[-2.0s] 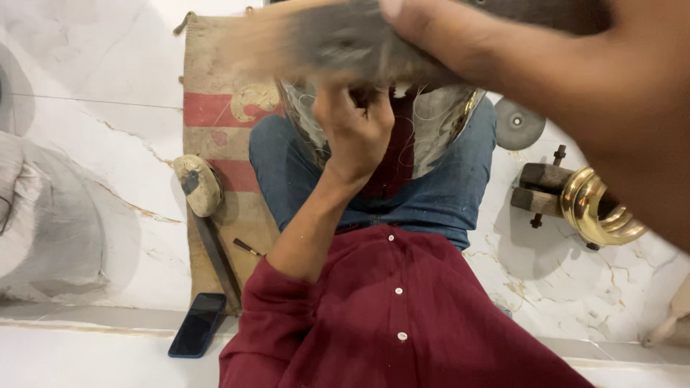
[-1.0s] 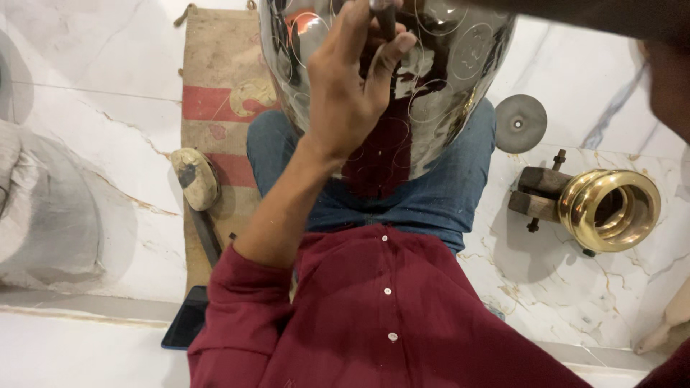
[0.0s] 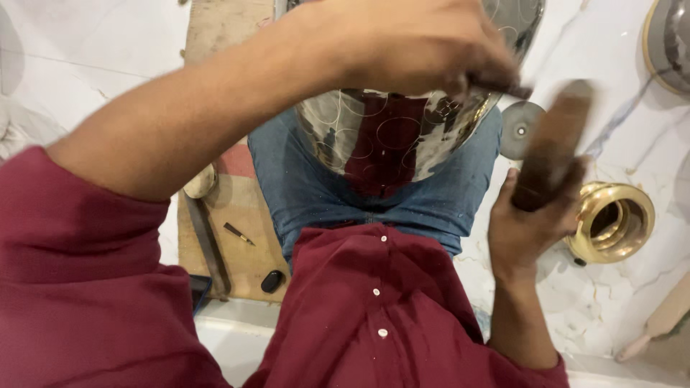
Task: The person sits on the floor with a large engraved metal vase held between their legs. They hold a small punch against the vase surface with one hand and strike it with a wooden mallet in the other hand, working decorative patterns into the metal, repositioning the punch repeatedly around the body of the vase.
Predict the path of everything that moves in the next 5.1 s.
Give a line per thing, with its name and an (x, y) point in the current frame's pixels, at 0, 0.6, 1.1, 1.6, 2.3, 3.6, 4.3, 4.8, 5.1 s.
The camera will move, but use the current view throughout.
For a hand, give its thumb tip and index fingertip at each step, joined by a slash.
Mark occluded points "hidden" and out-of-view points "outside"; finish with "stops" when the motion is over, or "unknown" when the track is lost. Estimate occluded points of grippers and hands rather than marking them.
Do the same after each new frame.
large engraved metal vase: (401, 97) (401, 97) (401, 97) (401, 97) (401, 97) (401, 97) (401, 97) (404, 72) (401, 64)
small metal punch: (498, 86) (506, 79) (483, 56) (425, 104) (432, 98) (492, 73) (496, 126) outside (271, 18)
flat wooden mallet: (552, 149) (605, 202) (663, 63) (508, 72) (581, 70) (616, 106) (541, 159) (498, 159) (491, 173)
left hand: (480, 77)/(529, 78) (469, 90)/(529, 61) (475, 86)/(496, 36) (456, 106)/(439, 92) (462, 101)/(436, 84) (471, 96)/(493, 60) (471, 137)/(512, 121) outside (289, 9)/outside
right hand: (511, 178)/(592, 164) (580, 172)/outside (637, 127)/(669, 101) (598, 133)/(625, 96) (622, 154)/(647, 124) (608, 153)/(625, 127) (506, 188)/(570, 171) (469, 188)/(508, 163) (466, 179)/(496, 147)

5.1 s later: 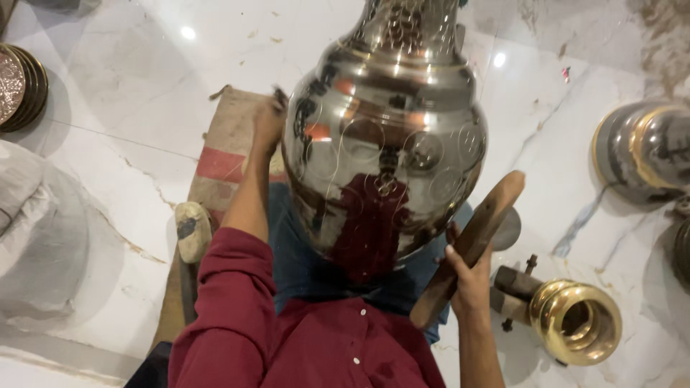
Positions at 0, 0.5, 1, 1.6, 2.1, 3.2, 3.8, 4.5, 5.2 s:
large engraved metal vase: (383, 145) (373, 143) (352, 236) stops
small metal punch: (280, 100) (271, 120) (312, 130) (431, 174) (357, 180) (442, 174) (441, 206) (408, 162) (336, 179)
flat wooden mallet: (470, 246) (455, 226) (496, 237) (571, 279) (430, 203) (495, 242) (503, 247) (605, 190) (415, 190)
left hand: (296, 95)/(295, 86) (296, 124)/(289, 106) (334, 138)/(330, 123) (413, 190)/(443, 162) (381, 180)/(370, 168) (419, 185)/(457, 158) (415, 211)/(460, 200) (401, 180)/(406, 152) (368, 183)/(347, 169)
right hand: (446, 250)/(474, 221) (434, 222)/(447, 199) (450, 251)/(494, 233) (509, 273)/(579, 250) (507, 245)/(444, 197) (460, 283)/(506, 248) (481, 281)/(534, 270) (580, 229)/(589, 218) (470, 209)/(439, 179)

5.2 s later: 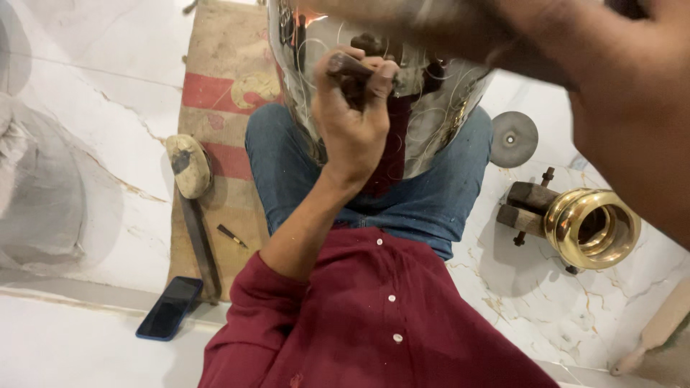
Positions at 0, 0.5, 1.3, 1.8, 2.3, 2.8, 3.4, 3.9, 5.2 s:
small metal punch: (351, 67) (352, 92) (435, 38) (460, 64) (446, 40) (456, 63) (386, 63) (361, 104) (385, 64)
flat wooden mallet: (464, 30) (430, 51) (627, 73) (541, 109) (517, 110) (604, 157) (598, 101) (432, 88) (496, 69)
left hand: (390, 68)/(364, 53) (380, 70)/(357, 56) (427, 70)/(442, 23) (427, 81)/(463, 50) (427, 72)/(456, 22) (429, 86)/(467, 43) (405, 75)/(394, 45) (380, 91)/(373, 90) (407, 71)/(398, 52)
right hand: (539, 38)/(496, 7) (502, 72)/(495, 23) (592, 120)/(612, 73) (528, 168)/(584, 131) (501, 170)/(549, 104) (540, 168)/(577, 157) (585, 136)/(603, 110) (502, 129)/(478, 80) (565, 121)/(554, 72)

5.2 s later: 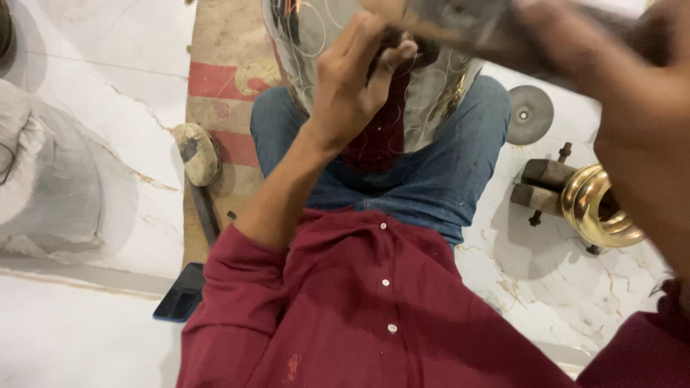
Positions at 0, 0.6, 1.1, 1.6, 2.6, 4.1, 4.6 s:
small metal punch: (386, 39) (461, 63) (464, 83) (457, 19) outside (373, 36) (376, 63)
flat wooden mallet: (507, 32) (583, 132) (519, 126) (506, 103) (619, 39) (493, 9) outside
left hand: (410, 45)/(398, 23) (435, 72)/(473, 47) (439, 83)/(474, 72) (439, 41)/(460, 13) (413, 29)/outside (398, 42)/(374, 25) (395, 40)/(383, 30)
right hand: (588, 85)/(573, 28) (511, 149)/(569, 117) (484, 155)/(520, 147) (483, 158)/(528, 106) (600, 76)/(614, 66) (564, 38)/outside (548, 24)/outside

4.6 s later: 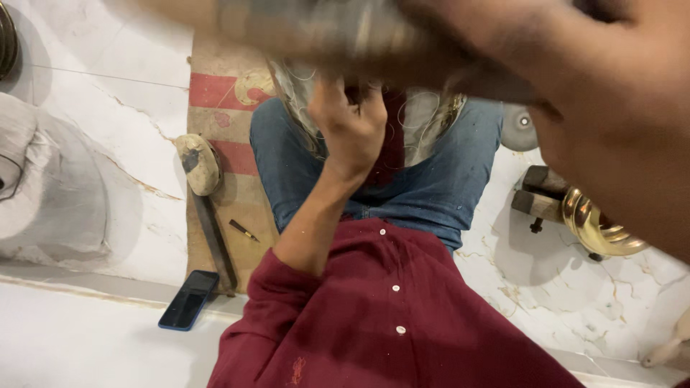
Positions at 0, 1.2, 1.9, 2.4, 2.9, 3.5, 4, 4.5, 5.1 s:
large engraved metal vase: (383, 102) (383, 102) (383, 102) (383, 102) (383, 102) (374, 17) outside stops
small metal punch: (354, 93) (450, 55) (457, 106) (466, 40) outside (200, 135) outside outside outside
flat wooden mallet: (377, 41) (552, 88) (518, 191) (544, 107) (504, 132) (471, 172) (582, 45) outside outside
left hand: (373, 67)/(359, 58) (425, 79)/(451, 39) (435, 108)/(473, 95) (432, 63)/(486, 18) outside (220, 113)/(201, 105) outside outside outside
right hand: (538, 73)/(480, 28) (569, 163)/(596, 110) (484, 182)/(558, 175) (503, 165)/(568, 114) (492, 181)/(534, 126) (446, 179)/(485, 128) (537, 92)/(606, 17) outside outside

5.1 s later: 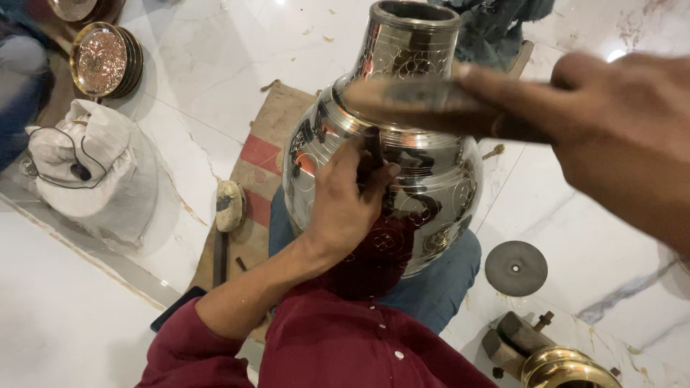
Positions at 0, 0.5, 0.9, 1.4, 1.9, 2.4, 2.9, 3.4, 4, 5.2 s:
small metal punch: (371, 149) (378, 163) (377, 149) (437, 159) (441, 169) (305, 91) (424, 192) (404, 174) (336, 180) (438, 215)
flat wooden mallet: (474, 110) (455, 129) (477, 69) (601, 133) (548, 175) (509, 282) (485, 282) (491, 204) (344, 139) (568, 333)
left hand: (397, 164)/(381, 145) (401, 169)/(386, 150) (401, 160)/(382, 139) (430, 182)/(439, 151) (425, 193)/(445, 157) (336, 121)/(327, 87) (407, 212)/(444, 182) (402, 198)/(421, 164) (365, 186)/(348, 173) (407, 221)/(453, 216)
right hand: (529, 115)/(479, 31) (521, 135)/(478, 67) (510, 118)/(519, 49) (543, 199)/(574, 134) (539, 227)/(580, 165) (469, 299)/(529, 273) (483, 322)/(528, 287) (535, 282)/(541, 205) (451, 194)/(381, 120) (519, 300)/(561, 303)

